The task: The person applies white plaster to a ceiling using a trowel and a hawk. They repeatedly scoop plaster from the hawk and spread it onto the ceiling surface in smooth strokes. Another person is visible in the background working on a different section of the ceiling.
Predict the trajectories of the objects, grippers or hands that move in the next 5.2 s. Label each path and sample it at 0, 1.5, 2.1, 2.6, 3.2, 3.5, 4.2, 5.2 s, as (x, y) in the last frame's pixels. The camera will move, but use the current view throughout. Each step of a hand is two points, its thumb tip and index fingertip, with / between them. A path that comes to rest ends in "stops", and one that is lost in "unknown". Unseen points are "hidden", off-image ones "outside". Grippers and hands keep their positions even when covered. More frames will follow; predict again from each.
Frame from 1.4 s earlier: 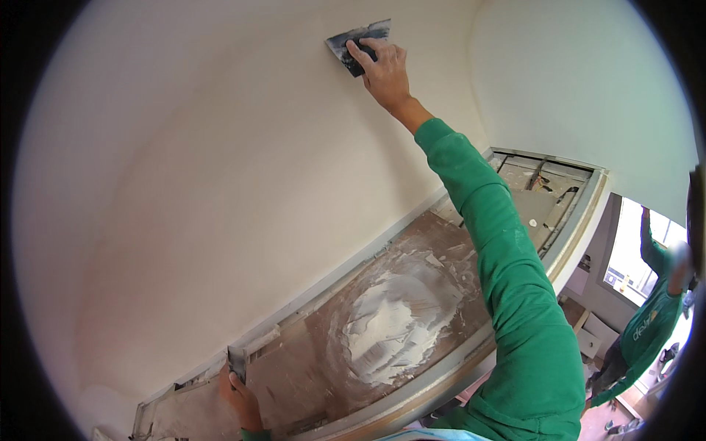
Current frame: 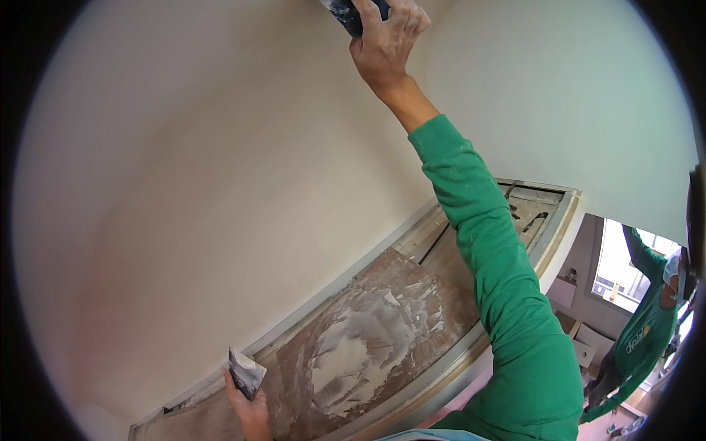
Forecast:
wide dark plastering scraper: (349, 13) (240, 197) (284, 284) (254, 338) (291, 35) (285, 48) (307, 100) (288, 52)
gray metal scraper with plaster: (245, 373) (251, 368) (233, 368) (229, 349) (226, 376) stops
left hand: (223, 372)/(232, 364) (229, 370)/(239, 360) (185, 383)/(204, 358) (230, 366)/(220, 348) (222, 385)/(223, 373) (222, 386)/(223, 373) (218, 385)/(219, 373) (216, 389)/(216, 378)
right hand: (374, 18)/outside (288, 211)/(245, 201) (301, 310)/(282, 285) (261, 302)/(246, 307) (325, 50)/(289, 22) (314, 45)/(283, 19) (326, 116)/(301, 97) (305, 74)/(270, 57)

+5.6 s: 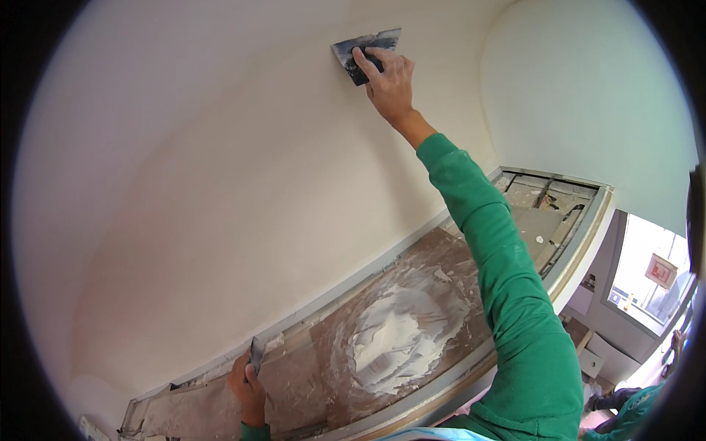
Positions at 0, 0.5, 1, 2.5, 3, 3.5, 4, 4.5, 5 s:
wide dark plastering scraper: (364, 53) (323, 194) (368, 220) (449, 31) (472, 20) outside (407, 27) (419, 66) outside
gray metal scraper with plaster: (256, 354) (273, 339) (308, 317) (214, 410) (241, 406) (256, 410) (258, 414) (261, 414) (264, 412)
left hand: (247, 363)/(248, 350) (237, 331)/(257, 322) (267, 295)/(290, 283) (241, 427)/(203, 411) (260, 425)/(227, 415) (271, 434)/(240, 426) (238, 423)/(240, 417) (235, 423)/(243, 417) (248, 425)/(243, 413)
right hand: (373, 75)/(354, 53) (354, 217)/(326, 201) (397, 241)/(363, 232) (453, 50)/(449, 27) (471, 43)/(466, 17) (437, 17)/outside (413, 46)/(397, 23) (428, 88)/(410, 64) (409, 17)/outside

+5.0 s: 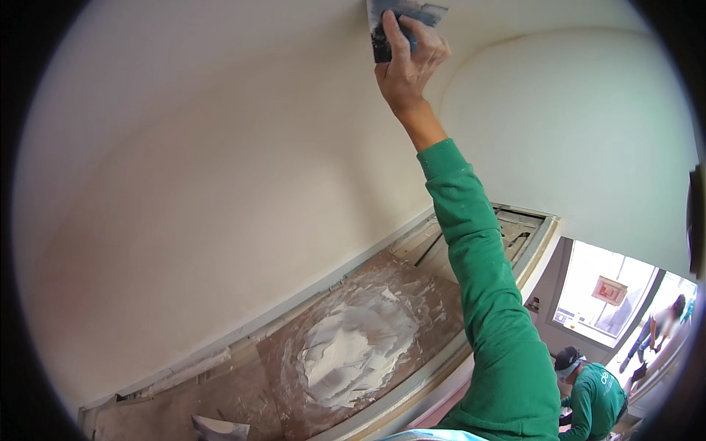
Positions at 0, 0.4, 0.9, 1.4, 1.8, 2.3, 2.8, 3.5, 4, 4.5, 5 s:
wide dark plastering scraper: (399, 22) (359, 65) (329, 208) (267, 345) (303, 326) (301, 345) (294, 365) (296, 356) (317, 331) (265, 308) (312, 325)
gray metal scraper with plaster: (219, 430) (223, 432) (221, 420) (237, 384) (261, 400) (274, 414) (250, 406) (240, 396) (232, 389) (255, 339) (239, 347)
left hand: outside/(198, 431) outside/(200, 433) (205, 421)/(198, 408) (209, 377)/(225, 372) (222, 386)/(243, 384) (233, 397)/(260, 394) (229, 408)/(237, 396) (241, 416)/(211, 383) (234, 403)/(210, 379) (220, 343)/(244, 334) (195, 343)/(225, 327)
right hand: (393, 49)/(380, 21) (364, 88)/(346, 61) (349, 226)/(326, 217) (299, 357)/(269, 353) (326, 336)/(294, 330) (328, 358)/(296, 352) (314, 377)/(298, 370) (323, 369)/(296, 362) (322, 340)/(300, 318) (289, 324)/(280, 288) (313, 296)/(305, 314)

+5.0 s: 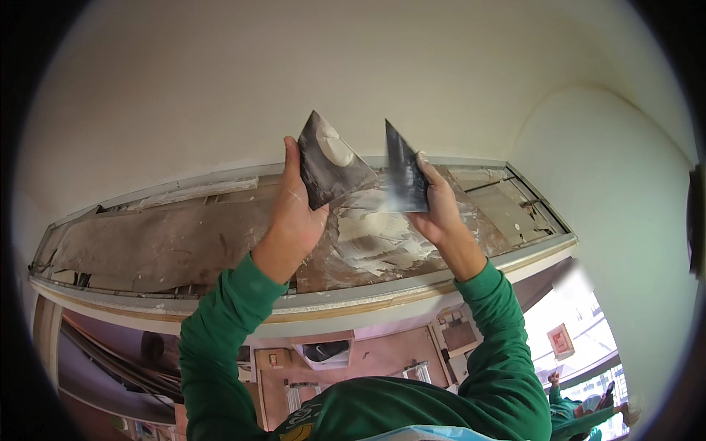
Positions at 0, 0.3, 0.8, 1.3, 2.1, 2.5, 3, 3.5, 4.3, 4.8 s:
wide dark plastering scraper: (403, 176) (387, 170) (424, 168) (398, 173) (410, 170) (411, 186) (377, 227) (406, 173) (407, 150) (384, 227)
gray metal scraper with plaster: (329, 162) (375, 192) (260, 187) (235, 194) (242, 201) (260, 191) (264, 186) (305, 193) (318, 191) (356, 216)
left hand: (286, 137)/(319, 139) (333, 156)/(360, 159) (241, 181)/(250, 183) (218, 187)/(227, 192) (220, 194)/(228, 195) (239, 184)/(244, 189) (240, 179)/(246, 185) (281, 181)/(295, 181) (282, 174)/(306, 165) (344, 240)/(340, 199)
right hand: (421, 153)/(403, 164) (378, 158)/(363, 164) (438, 163)/(431, 169) (413, 166)/(406, 173) (422, 166)/(415, 165) (436, 194)/(414, 179) (397, 224)/(375, 222) (434, 191)/(411, 173) (421, 177)/(416, 158) (407, 200)/(389, 204)

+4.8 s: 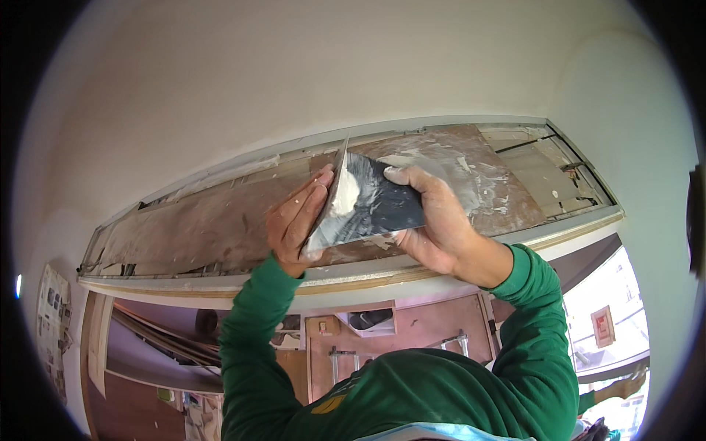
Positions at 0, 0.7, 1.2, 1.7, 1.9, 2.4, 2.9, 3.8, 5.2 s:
wide dark plastering scraper: (370, 202) (346, 198) (404, 156) (355, 189) (359, 81) (487, 14) (436, 17) hidden outside
gray metal scraper with plaster: (331, 193) (319, 191) (271, 166) (303, 157) (248, 156) (264, 166) (259, 170) (263, 171) (268, 175)
left hand: (319, 218)/(313, 177) (304, 175)/(336, 172) (237, 195)/(241, 170) (297, 183)/(295, 163) (227, 153)/(235, 146) (254, 159)/(264, 157) (248, 163)/(258, 162) (241, 167)/(252, 163) (251, 178)/(251, 170)
right hand: (396, 171)/(376, 177) (383, 226)/(347, 209) (433, 126)/(414, 131) (378, 137)/(353, 148) (387, 67)/(367, 57) (487, 29)/(498, 14) (445, 22)/(442, 16) unknown

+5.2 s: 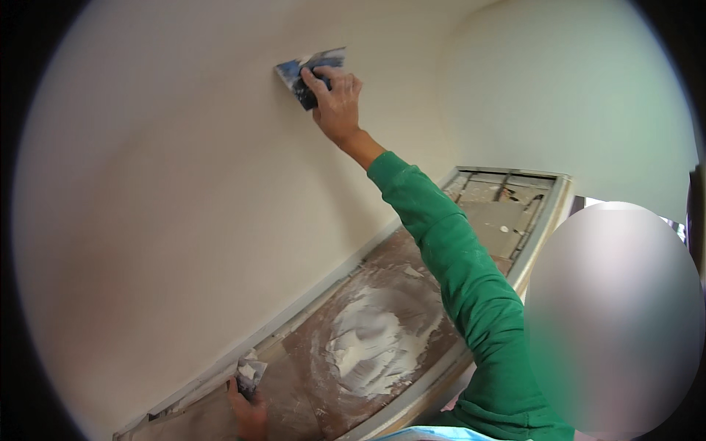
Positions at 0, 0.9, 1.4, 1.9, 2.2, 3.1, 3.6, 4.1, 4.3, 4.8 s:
wide dark plastering scraper: (308, 73) (376, 223) (383, 205) (392, 184) (561, 207) (601, 343) (584, 415) (577, 438) (578, 426) (583, 404)
gray metal scraper with plaster: (249, 374) hidden hidden hidden hidden (589, 294) (622, 233) (606, 248) (607, 247) (605, 261)
left hand: (236, 383)/(232, 374) (308, 350)/(283, 336) (342, 341)/(315, 324) (313, 355)/(276, 338) (288, 396)/(242, 388) (576, 270)/(574, 271) (617, 212)/(607, 193) (601, 228)/(596, 225) (601, 229)/(597, 227) (597, 233)/(601, 240)
right hand: (322, 97)/(305, 75) (387, 247)/(374, 231) unknown

